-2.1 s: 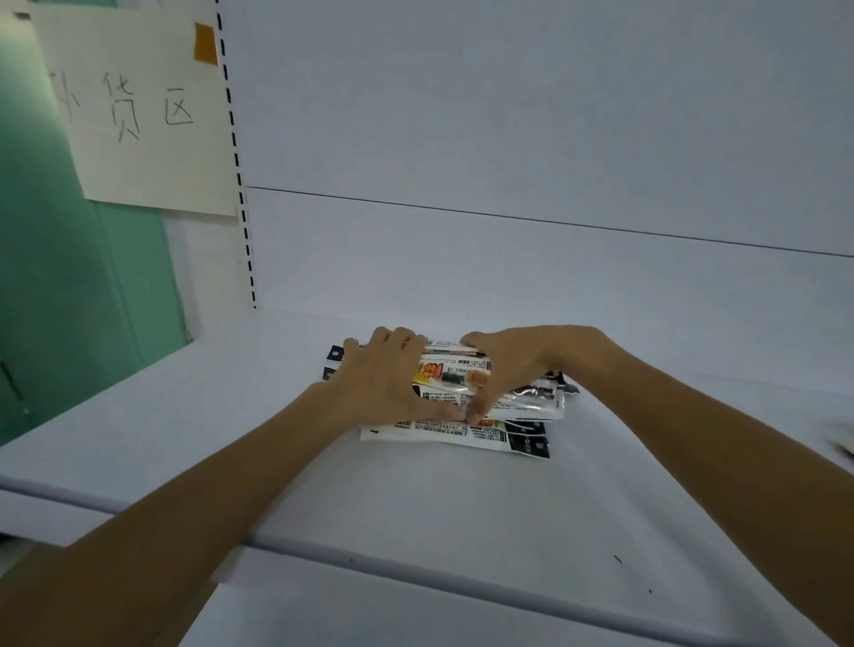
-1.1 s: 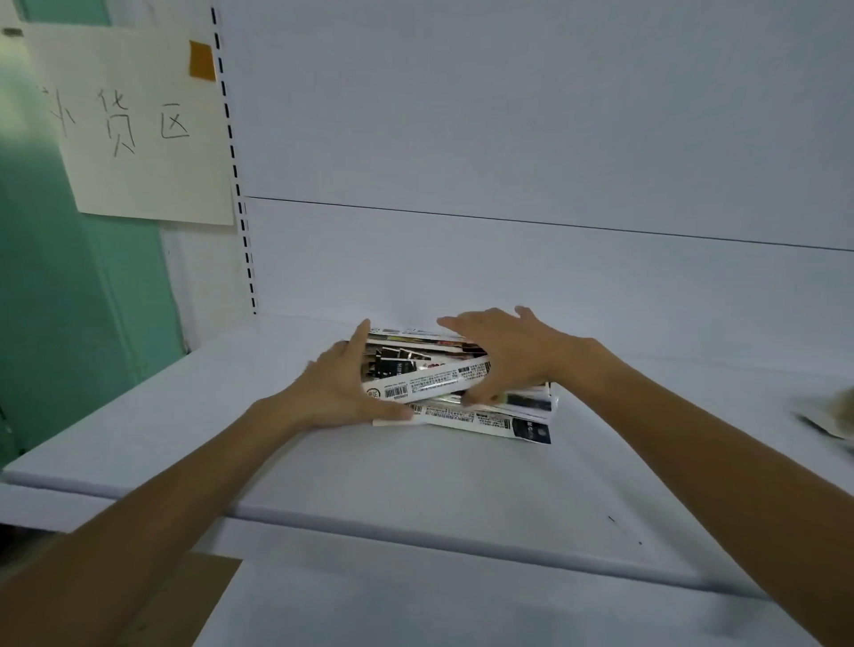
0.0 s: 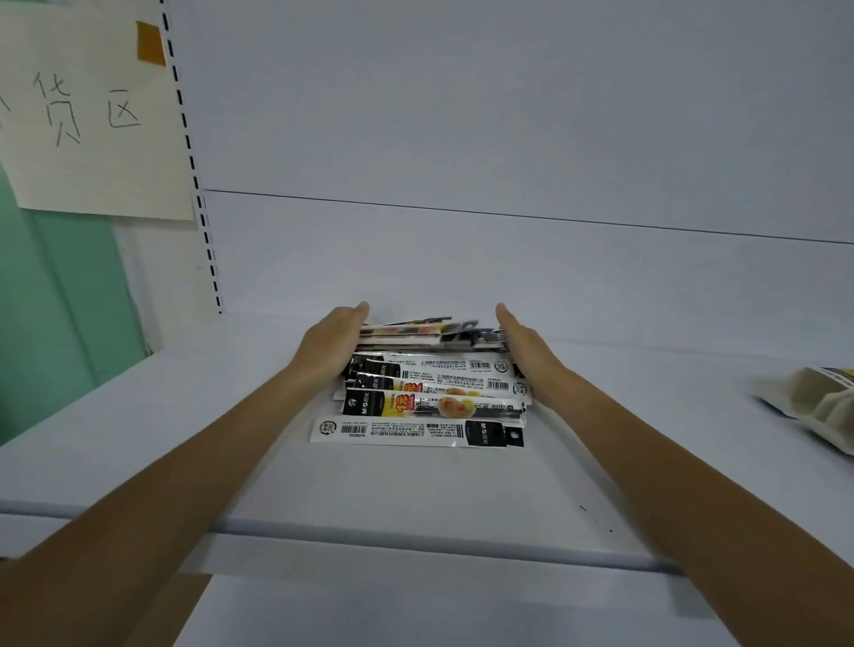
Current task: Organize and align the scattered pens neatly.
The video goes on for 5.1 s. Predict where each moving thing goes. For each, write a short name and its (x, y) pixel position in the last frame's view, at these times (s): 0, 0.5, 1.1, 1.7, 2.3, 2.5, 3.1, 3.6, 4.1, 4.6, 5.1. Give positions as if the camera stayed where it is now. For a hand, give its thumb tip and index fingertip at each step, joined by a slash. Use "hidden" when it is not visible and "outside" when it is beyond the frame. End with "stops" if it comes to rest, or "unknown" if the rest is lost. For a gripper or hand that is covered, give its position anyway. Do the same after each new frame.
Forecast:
pile of packaged pen refills: (427, 380) (402, 377) (397, 393) (398, 392) (407, 382) (413, 372) (415, 380) (421, 368) (417, 376) (418, 376) (406, 378)
left hand: (360, 304)/(367, 326) (316, 303)/(321, 334) (339, 297)/(357, 336) (342, 296)/(340, 324) (380, 427)/(383, 323) (389, 415)/(385, 334) (397, 415)/(394, 346) (364, 337)/(324, 296) (404, 346)/(376, 329) (344, 294)/(351, 320) (314, 304)/(329, 315)
right hand: (496, 303)/(480, 350) (465, 312)/(467, 343) (474, 325)/(460, 343) (445, 301)/(447, 313) (380, 331)/(392, 341) (359, 320)/(382, 344) (419, 422)/(415, 360) (429, 391)/(413, 291) (401, 382)/(428, 320) (506, 329)/(490, 344) (497, 311)/(485, 331)

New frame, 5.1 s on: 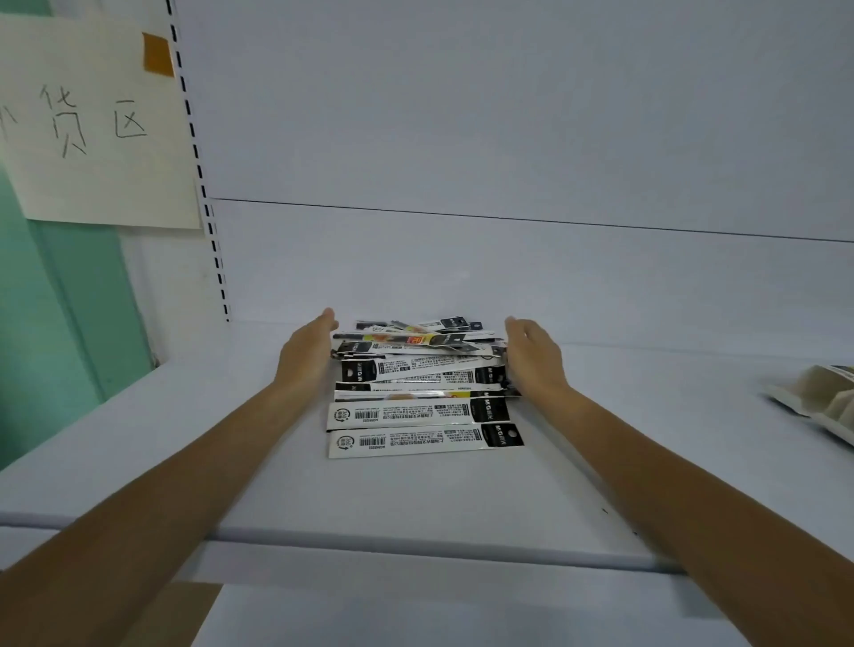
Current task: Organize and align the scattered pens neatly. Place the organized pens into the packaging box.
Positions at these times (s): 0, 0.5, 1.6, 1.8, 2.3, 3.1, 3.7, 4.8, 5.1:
bunch of packaged pen refills: hidden hidden hidden hidden hidden (407, 366) (350, 380) (304, 406) (306, 409)
left hand: (325, 310)/(340, 322) (351, 306)/(372, 341) (348, 287)/(350, 300) (350, 287)/(356, 295) (370, 296)/(379, 303) (379, 393)/(373, 406) (349, 357)/(371, 372) (304, 377)/(314, 381) (306, 384)/(306, 376)
right hand: (508, 315)/(496, 335) (482, 311)/(466, 349) (486, 297)/(470, 340) (478, 291)/(455, 325) (481, 291)/(471, 314) (509, 327)/(498, 328) (334, 385)/(333, 380) (410, 369)/(396, 347) (410, 373)/(390, 356)

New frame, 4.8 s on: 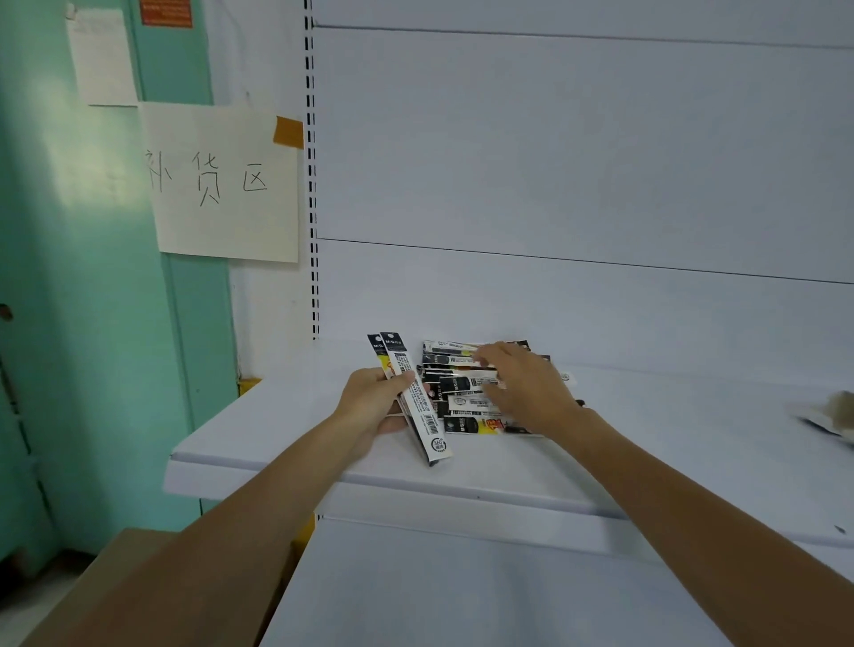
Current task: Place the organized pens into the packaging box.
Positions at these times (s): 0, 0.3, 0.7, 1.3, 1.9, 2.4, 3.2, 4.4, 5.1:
bunch of packaged pen refills: (411, 398) (409, 402) (405, 383) (448, 364) (660, 373) outside outside (853, 452) hidden
left hand: (411, 375)/(420, 377) (412, 380)/(407, 377) (415, 382)/(379, 306) (469, 373)/(418, 280) (661, 369)/(638, 347) outside/(853, 404) outside/(809, 410) outside/(833, 423) outside
right hand: (491, 374)/(478, 357) (490, 378)/(471, 364) (470, 354)/(467, 348) (458, 321)/(462, 314) (681, 401)/(676, 390) outside outside outside outside

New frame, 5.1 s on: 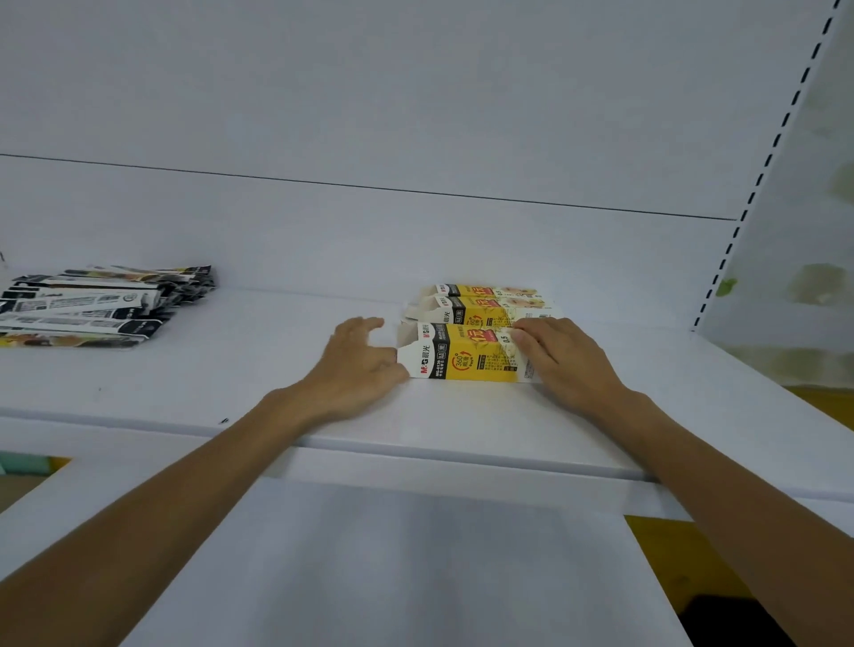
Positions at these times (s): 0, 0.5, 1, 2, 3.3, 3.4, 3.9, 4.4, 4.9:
bunch of packaged pen refills: hidden hidden hidden (34, 318) outside outside outside (139, 320) (291, 315)
yellow pen refill box: (476, 354) (483, 355) (480, 342) (480, 342) (480, 342) (480, 342) (480, 342) (480, 342) (508, 353)
left hand: (406, 369)/(406, 374) (415, 381)/(420, 369) (334, 342)/(345, 330) outside/(5, 295) outside outside outside (125, 327)/(139, 300) (308, 317)/(274, 326)
right hand: (517, 331)/(509, 330) (523, 331)/(515, 330) (457, 305)/(458, 256) (72, 323)/(90, 321) outside outside outside/(3, 278) (177, 268)/(195, 272) (444, 298)/(465, 297)

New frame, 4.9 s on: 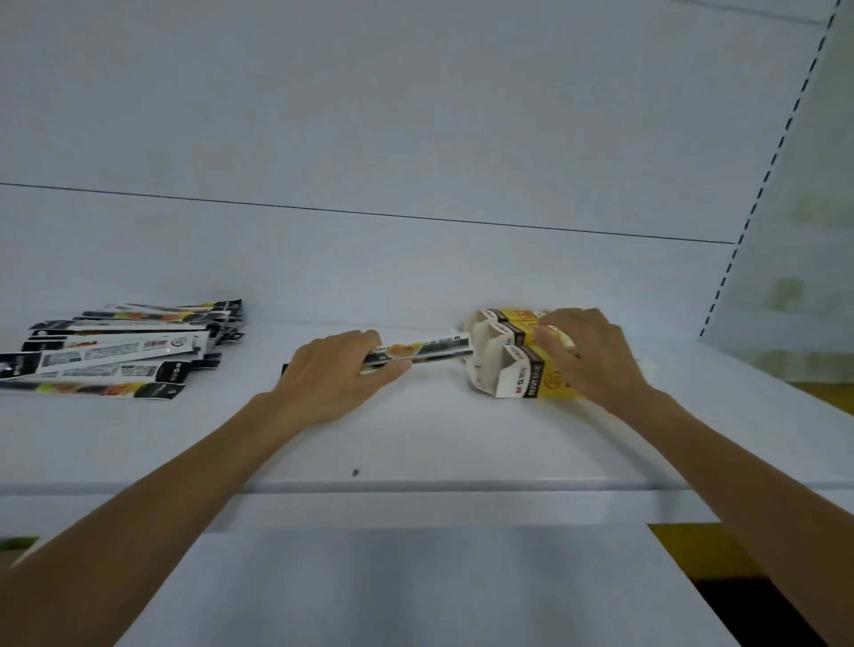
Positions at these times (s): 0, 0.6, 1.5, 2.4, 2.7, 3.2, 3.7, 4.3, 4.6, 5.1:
bunch of packaged pen refills: (387, 354) (438, 371) (471, 379) (482, 381) (479, 383) hidden hidden hidden hidden hidden
bunch of packaged pen refills: hidden hidden hidden hidden hidden hidden hidden (93, 360) (79, 343) (63, 323)
yellow pen refill box: (560, 374) (538, 372) (530, 368) (529, 368) (531, 366) (550, 365) stops
left hand: (408, 354)/(367, 366) (452, 359)/(416, 371) (450, 363)/(455, 369) (470, 394)/(481, 394) (464, 395)/(497, 371) (342, 373)/(359, 347) outside/(5, 325) (27, 369)/(37, 322) (22, 347)/(31, 316) (14, 320)/(29, 317)
right hand: (533, 329)/(538, 324) (579, 370)/(585, 338) (579, 367)/(584, 334) (580, 369)/(582, 334) (582, 361)/(582, 335) (463, 310)/(475, 276) (160, 277)/(173, 226) (121, 363)/(146, 343) (127, 345)/(127, 337) (61, 336)/(78, 322)

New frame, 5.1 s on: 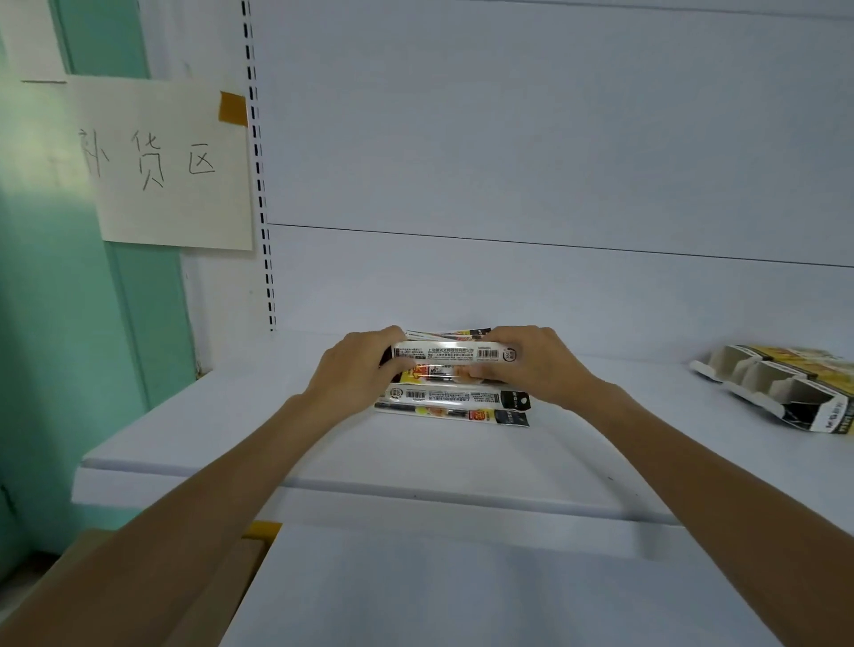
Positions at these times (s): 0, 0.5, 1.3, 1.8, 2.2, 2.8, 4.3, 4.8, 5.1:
bunch of packaged pen refills: (451, 354) (468, 363) (507, 384) (628, 376) (772, 409) (763, 395) (760, 412) (776, 412) (781, 404)
yellow pen refill box: (821, 407) (821, 407) (821, 407) (821, 407) (821, 407) (799, 406) (796, 406) stops
left hand: (413, 350)/(409, 346) (463, 384)/(443, 344) (489, 390)/(503, 352) (646, 384)/(617, 382) (793, 405)/(761, 400) (762, 385)/(732, 385) (749, 377)/(715, 379) (752, 410)/(755, 398) (775, 399)/(771, 383)
right hand: (464, 366)/(466, 353) (511, 349)/(503, 348) (546, 361)/(543, 364) (674, 361)/(664, 333) (833, 382)/(804, 392) outside outside stops

